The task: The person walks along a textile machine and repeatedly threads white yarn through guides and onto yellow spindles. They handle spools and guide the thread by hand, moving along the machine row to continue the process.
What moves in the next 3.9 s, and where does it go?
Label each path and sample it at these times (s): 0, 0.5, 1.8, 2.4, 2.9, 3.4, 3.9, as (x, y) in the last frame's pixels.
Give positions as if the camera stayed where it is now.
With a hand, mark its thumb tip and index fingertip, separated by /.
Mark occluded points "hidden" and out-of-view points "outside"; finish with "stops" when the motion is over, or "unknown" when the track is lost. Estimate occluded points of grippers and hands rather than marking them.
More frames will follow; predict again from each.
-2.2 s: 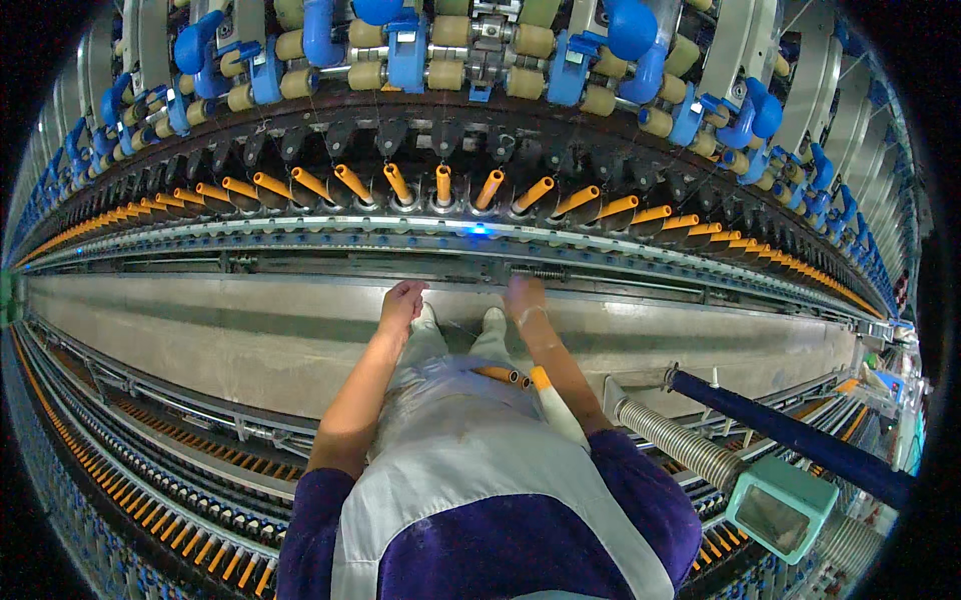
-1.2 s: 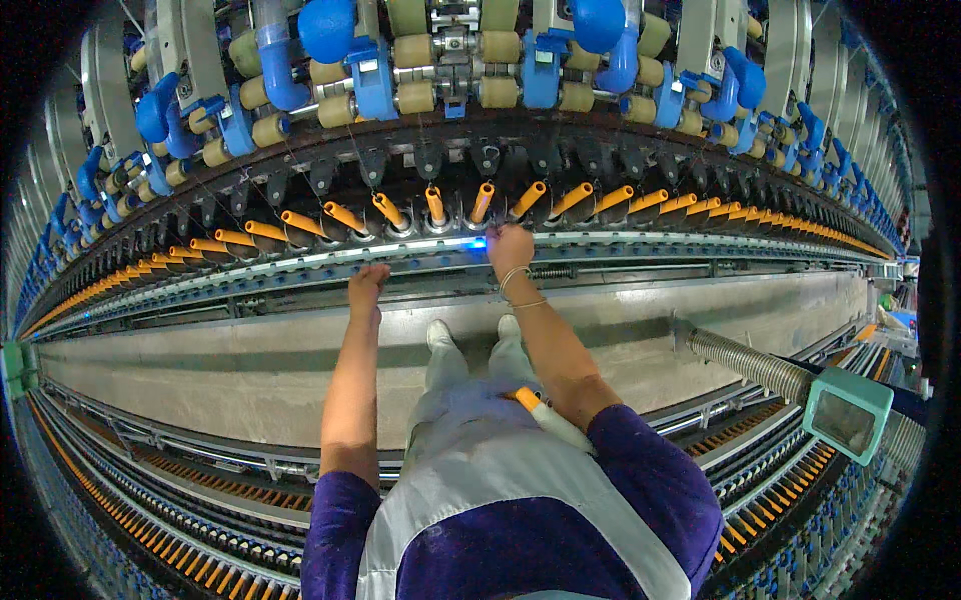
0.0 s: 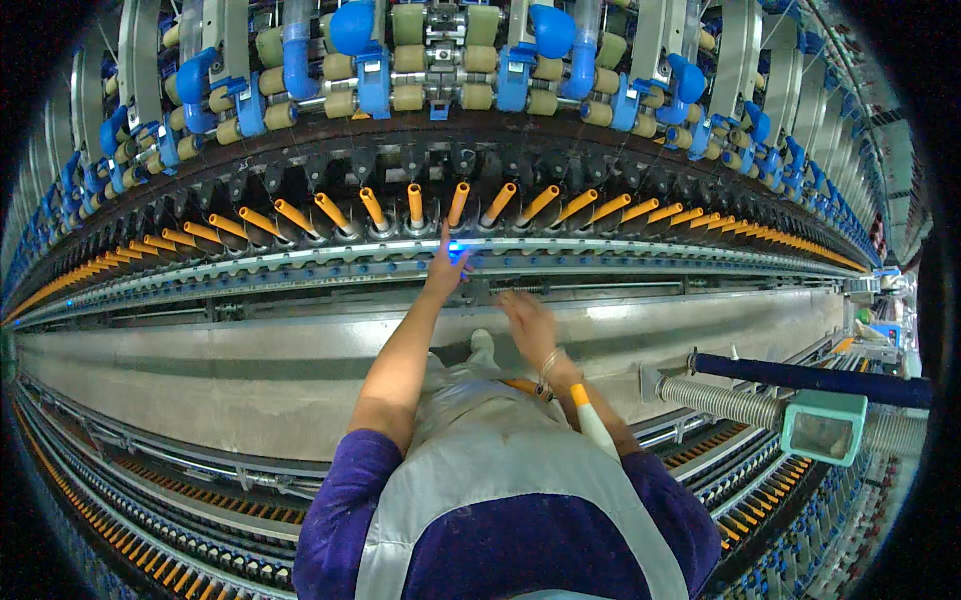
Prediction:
left hand: (469, 251)/(444, 222) (444, 239)/(457, 239) (485, 196)/(484, 165) (186, 321)/(189, 308) (124, 407)/(123, 401) (82, 376)/(84, 371) (78, 335)/(79, 333)
right hand: (501, 306)/(495, 298) (452, 264)/(442, 269) (505, 78)/(506, 78) (257, 306)/(264, 285) (133, 382)/(135, 370) (81, 357)/(82, 354) (77, 325)/(78, 323)

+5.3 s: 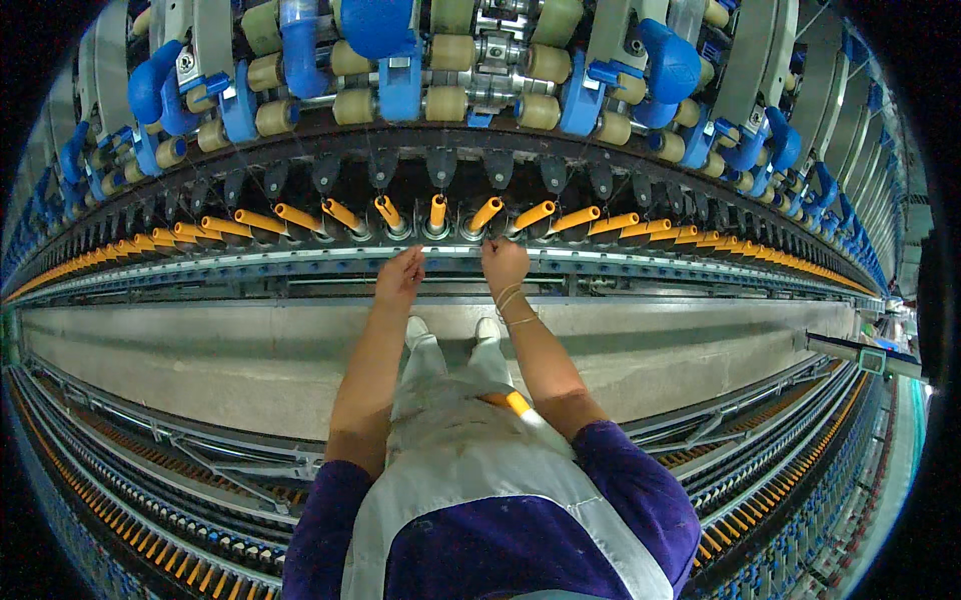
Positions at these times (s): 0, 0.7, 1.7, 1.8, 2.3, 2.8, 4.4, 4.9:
left hand: (409, 249)/(416, 246) (469, 232)/(470, 223) (513, 255)/(520, 239) (485, 250)/(498, 246) (479, 239)/(499, 227) (515, 267)/(535, 254) (73, 387)/(78, 381) (44, 386)/(48, 385)
right hand: (489, 243)/(493, 244) (546, 285)/(541, 280) (552, 230)/(543, 221) (489, 272)/(482, 270) (485, 328)/(493, 323) (578, 115)/(567, 93) (102, 386)/(108, 379) (104, 304)/(109, 302)

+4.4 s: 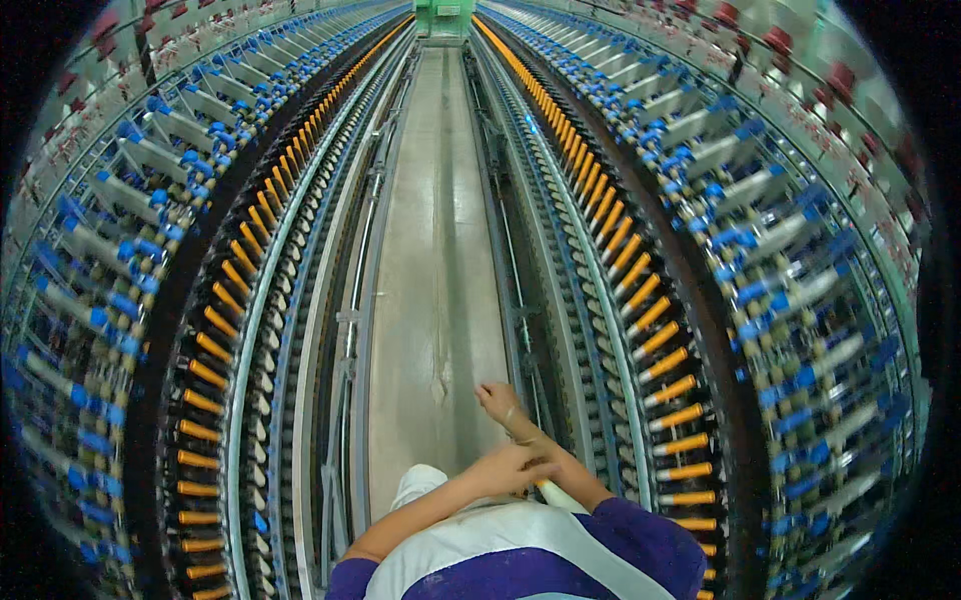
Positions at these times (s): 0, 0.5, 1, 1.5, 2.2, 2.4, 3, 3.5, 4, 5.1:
yellow bobbin tube: hidden hidden (552, 125) (552, 125) (552, 125) (552, 125) (568, 109) (537, 81) (542, 85) (532, 80)
left hand: (548, 471)/(548, 466) (455, 189)/(454, 197) (454, 128)/(454, 134) (499, 93)/(496, 98) (483, 104)/(482, 106) (484, 105)/(481, 107) (494, 99)/(496, 102) (527, 85)/(526, 91) (529, 88)/(522, 92) (540, 73)/(545, 78)
right hand: (477, 399)/(483, 408) (552, 352)/(555, 361) (524, 165)/(522, 173) (557, 114)/(558, 120) (530, 161)/(532, 165) (529, 156)/(529, 158) (552, 108)/(552, 112) (546, 69)/(546, 73) (544, 79)/(541, 82) (514, 106)/(509, 111)

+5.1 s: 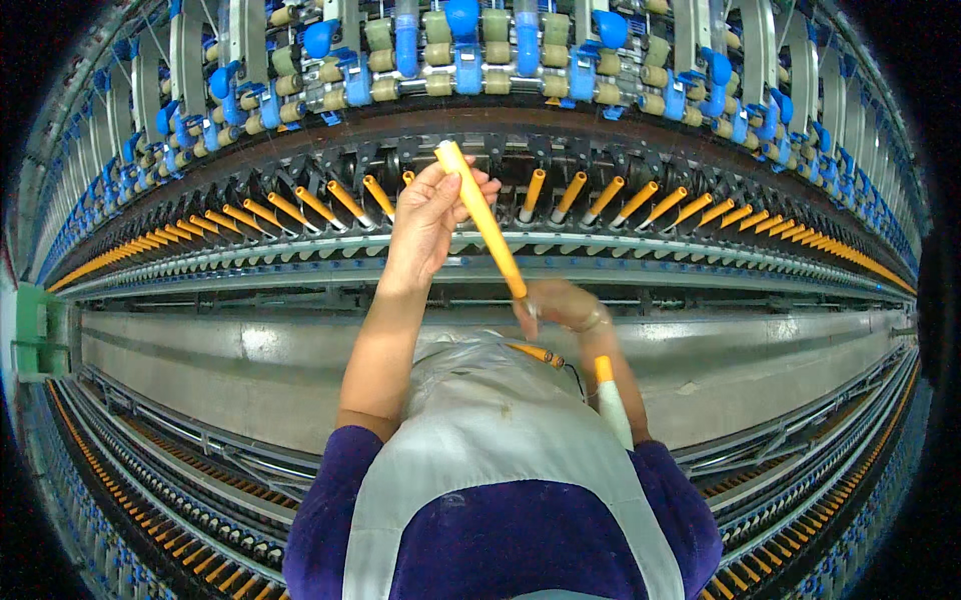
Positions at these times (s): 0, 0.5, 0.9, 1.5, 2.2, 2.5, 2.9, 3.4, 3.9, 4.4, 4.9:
yellow bobbin tube: (482, 219) (466, 212) (474, 206) (564, 172) (495, 194) stops
yellow bobbin tube: (427, 193) (427, 193) (427, 193) (427, 193) (427, 193) (427, 193) (400, 162) (441, 231) (398, 232) (343, 252) (430, 145)
left hand: (451, 173)/(470, 163) (437, 182)/(464, 173) (476, 206)/(492, 188) (487, 168)/(509, 182) (429, 261)/(432, 259) (432, 253)/(434, 250) (408, 148)/(400, 139) (450, 299)/(464, 310) (429, 298)/(447, 310) (306, 248)/(312, 249) (369, 133)/(410, 144)
right hand: (525, 297)/(519, 312) (495, 256)/(475, 274) (510, 246)/(487, 268) (578, 167)/(576, 167) (490, 250)/(501, 257) (508, 281)/(515, 286) (469, 271)/(467, 274) (448, 142)/(427, 165) (400, 257)/(403, 270) (473, 304)/(461, 281) (441, 133)/(459, 126)

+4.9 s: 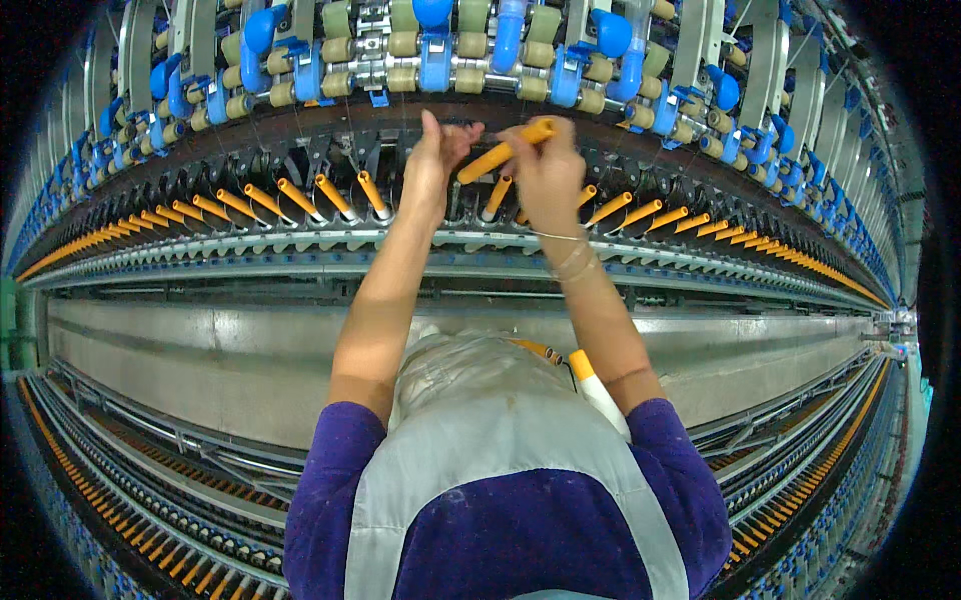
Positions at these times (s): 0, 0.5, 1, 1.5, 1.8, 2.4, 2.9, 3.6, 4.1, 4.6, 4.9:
yellow bobbin tube: (505, 151) (456, 194) stops
left hand: (422, 122)/(464, 141) (417, 234)/(424, 242) (461, 258)/(462, 259) (524, 311)/(515, 321) (492, 266)/(493, 280) (466, 273)/(467, 274) (489, 244)/(494, 248) (517, 231)/(507, 216) (537, 261)/(534, 244) (518, 285)/(536, 274) (571, 154)/(561, 125)
right hand: (513, 138)/(531, 133) (455, 221)/(470, 218) (556, 297)/(554, 302) (547, 324)/(541, 293) (556, 280)/(557, 261) (547, 254)/(551, 255) (565, 253)/(565, 251) (597, 276)/(592, 270) (605, 184)/(598, 178) (577, 183)/(569, 185) (619, 73)/(620, 81)

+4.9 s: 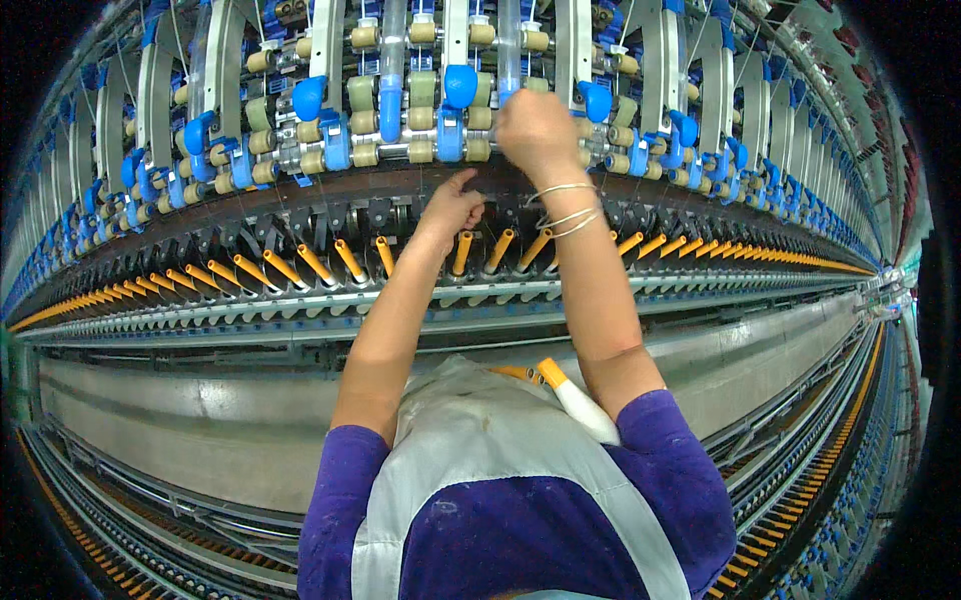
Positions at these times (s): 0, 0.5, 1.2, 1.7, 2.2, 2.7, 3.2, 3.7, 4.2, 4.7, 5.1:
left hand: (481, 203)/(474, 177) (401, 298)/(411, 284) (363, 355)/(362, 352) (340, 339)/(339, 336) (343, 309)/(350, 309) (383, 261)/(389, 259) (414, 303)/(388, 273) (377, 288)/(391, 284) (382, 246)/(402, 232) (418, 305)/(441, 312) (505, 388)/(495, 403)
right hand: (505, 116)/(510, 124) (483, 247)/(480, 221) (396, 305)/(403, 306) (403, 317)/(406, 317) (423, 288)/(426, 289) (442, 310)/(440, 306) (425, 330)/(418, 324) (394, 306)/(387, 308) (432, 108)/(445, 116) (424, 101)/(425, 110) (433, 328)/(438, 329)

